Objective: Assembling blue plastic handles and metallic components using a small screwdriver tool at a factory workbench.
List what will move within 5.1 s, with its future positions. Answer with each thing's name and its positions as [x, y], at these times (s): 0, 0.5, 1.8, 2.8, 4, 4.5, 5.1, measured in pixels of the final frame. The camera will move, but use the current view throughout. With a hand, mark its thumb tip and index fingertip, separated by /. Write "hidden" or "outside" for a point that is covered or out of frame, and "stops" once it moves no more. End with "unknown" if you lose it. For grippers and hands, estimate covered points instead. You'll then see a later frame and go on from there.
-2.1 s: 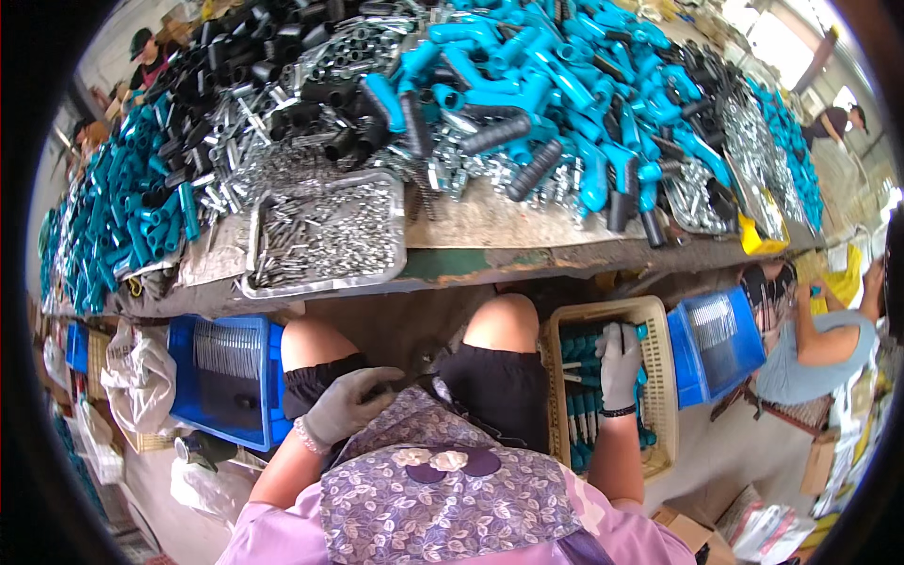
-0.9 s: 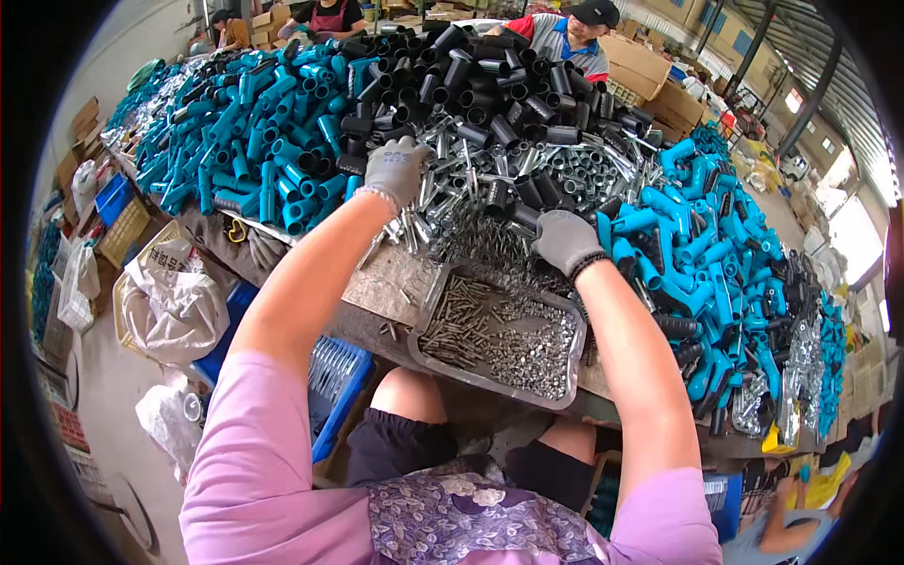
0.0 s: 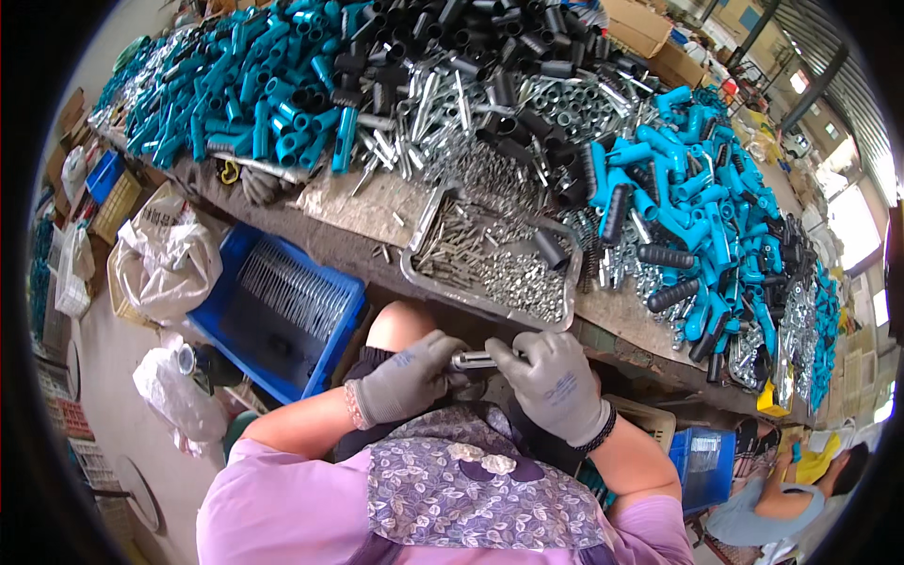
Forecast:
slotted steel barrel tube: [466, 362] [485, 432] [401, 393] hidden [466, 406] stops
short steel insert: [489, 360] [509, 437] [420, 381] hidden [490, 400] [502, 409] [498, 409]
thin steel rod with thick end: hidden hidden hidden [329, 326] [538, 405] [531, 407] [525, 406]
left hand: [460, 378]/[465, 349] [477, 445]/[493, 427] [386, 403]/[399, 375] [331, 310]/[330, 307] [451, 425]/[465, 399] [455, 428]/[475, 404] [450, 429]/[461, 405]
right hand: [515, 368]/[498, 344] [414, 207]/[392, 196] [431, 397]/[427, 373] [461, 373]/[459, 363] [543, 404]/[548, 403] [529, 404]/[533, 404] [514, 407]/[520, 407]

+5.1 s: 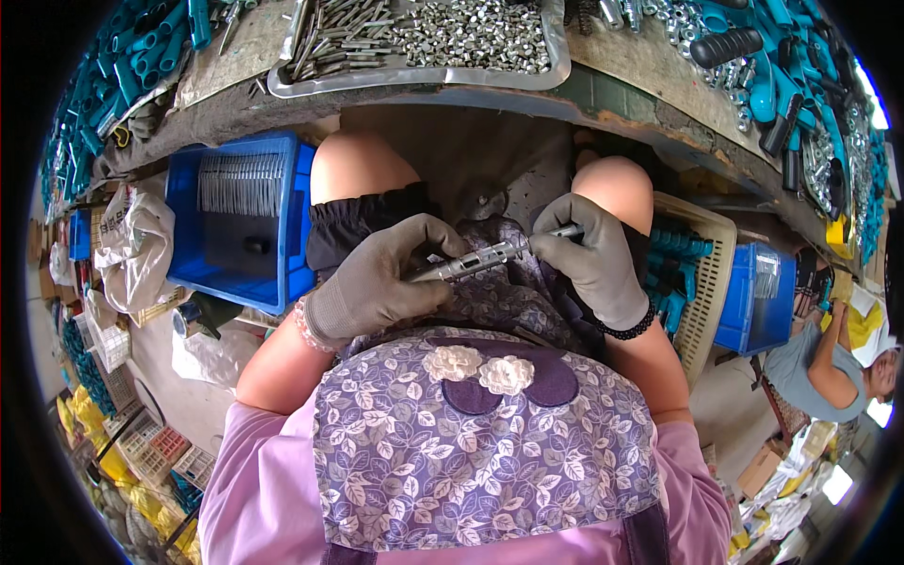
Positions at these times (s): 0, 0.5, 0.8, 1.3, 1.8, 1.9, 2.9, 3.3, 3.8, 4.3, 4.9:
slotted steel barrel tube: [463, 264] [463, 260] [463, 258] [473, 256] [482, 240] [472, 237] [433, 205] [391, 221] [407, 266] [407, 273] [399, 281]
short steel insert: [510, 249] [506, 246] [504, 245] [510, 246] [521, 224] [516, 215] [472, 172] [445, 171] hidden hidden hidden
blue slotted tubular housing: hidden hidden hidden hidden hidden hidden [635, 190] [504, 239] [524, 216] [483, 239] [461, 255]
left hand: [444, 298]/[452, 255] [454, 282]/[450, 252] [451, 279]/[448, 249] [459, 279]/[454, 250] [453, 263]/[455, 244] [440, 265]/[443, 246] [400, 233]/[408, 212] [375, 218]/[378, 211] [403, 266]/[398, 257] [414, 236]/[421, 230] [413, 246]/[425, 221]
right hand: [533, 242]/[543, 239] [526, 237]/[539, 236] [525, 236]/[536, 235] [526, 225]/[523, 221] [533, 204]/[533, 190] [609, 164]/[606, 146] [661, 189]/[656, 128] [532, 253]/[525, 227] [556, 197]/[548, 186] [505, 229]/[501, 213] [475, 243]/[475, 233]

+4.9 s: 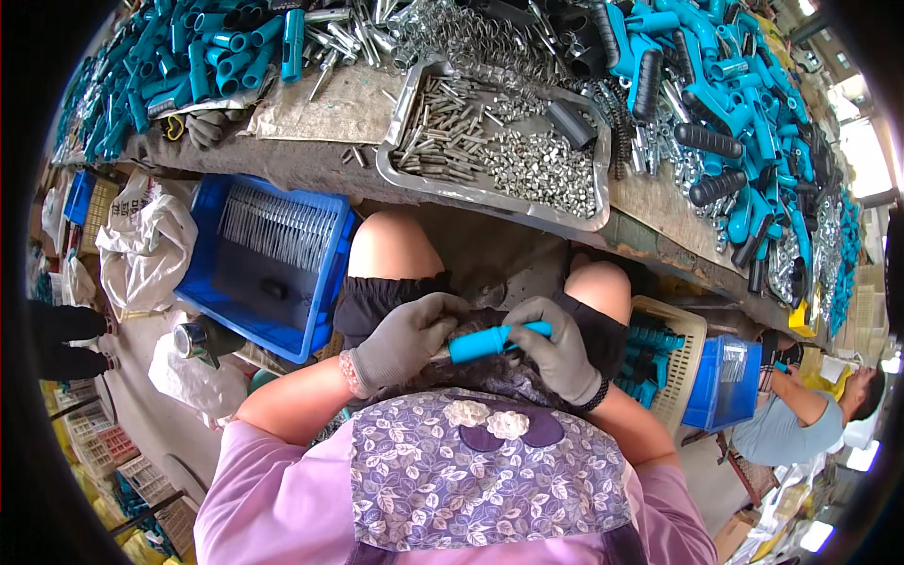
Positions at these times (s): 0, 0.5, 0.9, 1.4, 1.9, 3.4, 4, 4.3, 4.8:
slotted steel barrel tube: [439, 355] [425, 364] [412, 373] [405, 370] [414, 374] [433, 342] [431, 353] stops
blue slotted tubular housing: [497, 340] [459, 325] [462, 309] [454, 309] [448, 330] [465, 252] [481, 252] [465, 273] [453, 272]
left hand: [458, 328]/[466, 309] [455, 337]/[477, 320] [454, 327]/[467, 300] [444, 317]/[463, 309] [455, 328]/[473, 316] [444, 268]/[472, 243] [473, 295]/[471, 246] [458, 289]/[468, 263] [430, 261]/[469, 261]
right hand: [511, 333]/[511, 324] [474, 278]/[476, 263] [499, 113]/[496, 107] [490, 288]/[489, 277] [475, 325]/[474, 317] [536, 185]/[540, 177] [487, 274]/[499, 262] [492, 265]/[502, 269] [580, 175]/[578, 177]

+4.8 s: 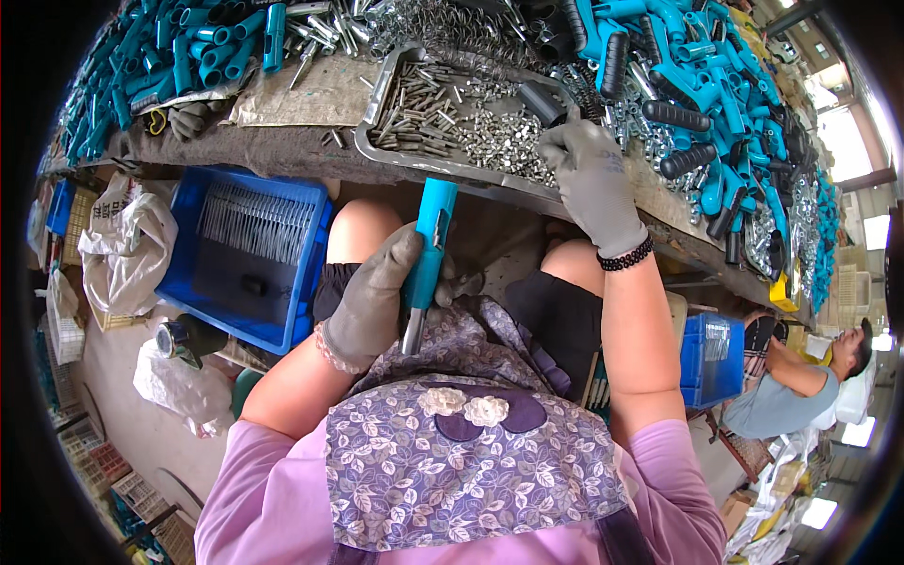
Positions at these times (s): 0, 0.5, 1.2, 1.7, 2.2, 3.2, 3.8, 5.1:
slotted steel barrel tube: [414, 331] [422, 343] [415, 360] [419, 359] [411, 289] hidden [422, 341] hidden
black plastic grip sleeve: [541, 103] [541, 103] [541, 103] [541, 103] [541, 103] [558, 231] [501, 275] [469, 248]
blue slotted tubular housing: [431, 243] [448, 244] [467, 291] [466, 284] [389, 203] [475, 278] [463, 313] [448, 286]
left hand: [409, 229]/[447, 234] [404, 219]/[482, 220] [435, 270]/[491, 286] [426, 246]/[494, 283] [365, 198]/[409, 198] [466, 282]/[471, 288] [485, 298]/[493, 299] [464, 263]/[475, 264]
right hand: [551, 150]/[550, 152] [470, 271]/[484, 253] [475, 321]/[464, 255] [463, 303]/[463, 255] [401, 306]/[415, 324] [573, 252]/[564, 190] [496, 294]/[501, 245] [630, 130]/[632, 129]

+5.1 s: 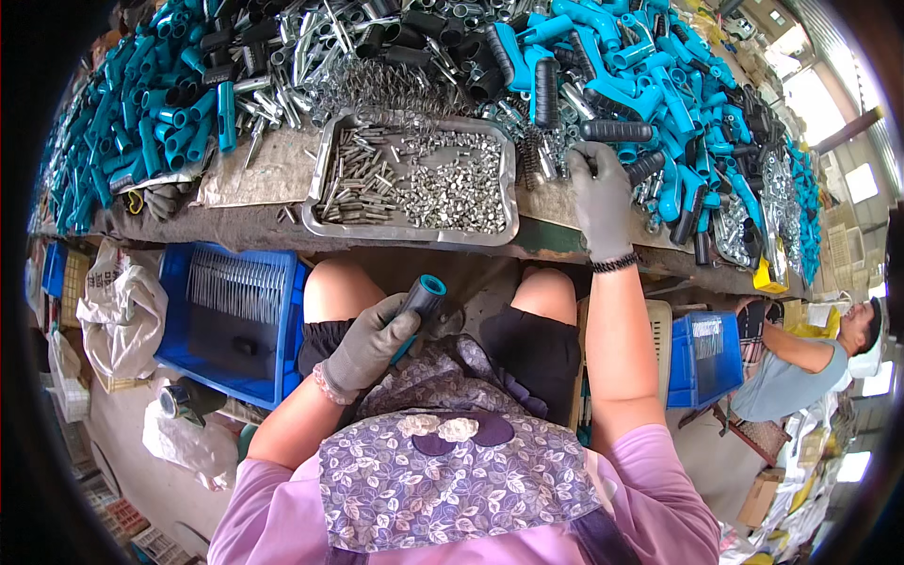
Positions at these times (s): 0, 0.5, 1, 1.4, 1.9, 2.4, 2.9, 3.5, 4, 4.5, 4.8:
black plastic grip sleeve: [421, 301] [443, 313] [379, 303] [394, 350] [414, 389] [422, 370] [414, 333] [465, 372] [422, 360] [357, 392] [312, 371]
blue slotted tubular housing: [404, 339] [416, 325] [364, 322] [369, 361] [388, 390] [393, 377] [385, 346] [431, 376] [401, 368] [378, 401] [347, 387]
coil spring: hidden hidden [412, 267] [435, 333] hidden hidden hidden hidden hidden hidden hidden
blue pistol handle with black grip: [542, 85] [542, 85] [545, 115] [498, 313] [494, 366] [510, 329] [499, 299] [527, 367] [498, 322] [311, 323] [251, 313]
left hand: [411, 319]/[431, 313] [451, 340]/[443, 300] [389, 325]/[388, 300] [403, 378]/[397, 338] [421, 418]/[423, 383] [427, 393]/[416, 349] [443, 378]/[447, 325] [461, 407]/[463, 365] [446, 398]/[446, 352] [404, 425]/[410, 409] [377, 403]/[387, 395]
right hand: [568, 157]/[571, 154] [487, 287]/[486, 272] [548, 140]/[561, 116] [498, 339]/[491, 299] [505, 380]/[486, 354] [539, 341]/[529, 295] [591, 366]/[552, 336] [584, 331]/[546, 298] [588, 321]/[557, 291] [547, 174]/[558, 161] [558, 194]/[572, 179]

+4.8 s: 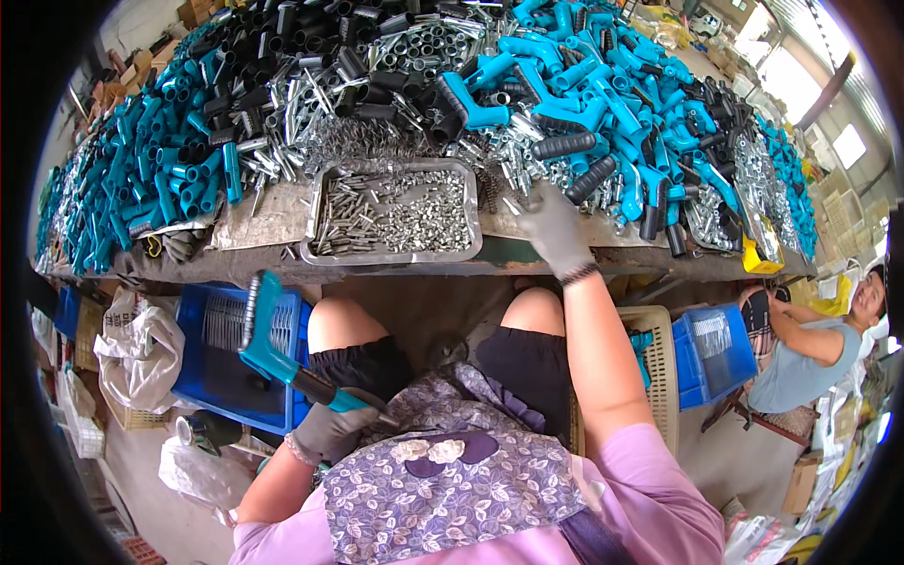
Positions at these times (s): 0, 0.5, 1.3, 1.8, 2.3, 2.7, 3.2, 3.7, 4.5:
slotted steel barrel tube: [386, 420] [402, 345] [417, 384] [434, 379] [452, 378] [432, 389] [425, 385] hidden hidden
black plastic grip sleeve: [315, 387] [306, 349] [324, 398] [340, 391] [353, 385] [338, 400] [333, 396] [404, 356] [471, 318]
blue slotted tubular housing: [347, 403] [348, 347] [366, 390] [383, 384] [399, 381] [384, 395] [376, 390] [419, 358] [459, 327]
blue pistol handle with black grip: [261, 339] [262, 335] [254, 393] [268, 385] [284, 375] [267, 382] [265, 376] [453, 393] [493, 302]
short steel nozzle: [513, 206] [461, 334] [461, 368] [476, 369] [486, 375] [466, 388] [460, 382] hidden hidden
left hand: [376, 416]/[385, 411] [367, 341]/[397, 338] [401, 394]/[408, 371] [420, 389]/[427, 366] [436, 390]/[443, 369] [424, 401]/[427, 379] [412, 396]/[415, 376] [437, 371]/[437, 355] [431, 297]/[432, 282]
right hand: [522, 213]/[534, 198] [448, 351]/[455, 322] [452, 365]/[450, 355] [472, 376]/[468, 352] [481, 383]/[483, 355] [470, 391]/[467, 353] [458, 393]/[453, 360] [495, 399]/[467, 370] [492, 308]/[502, 283]

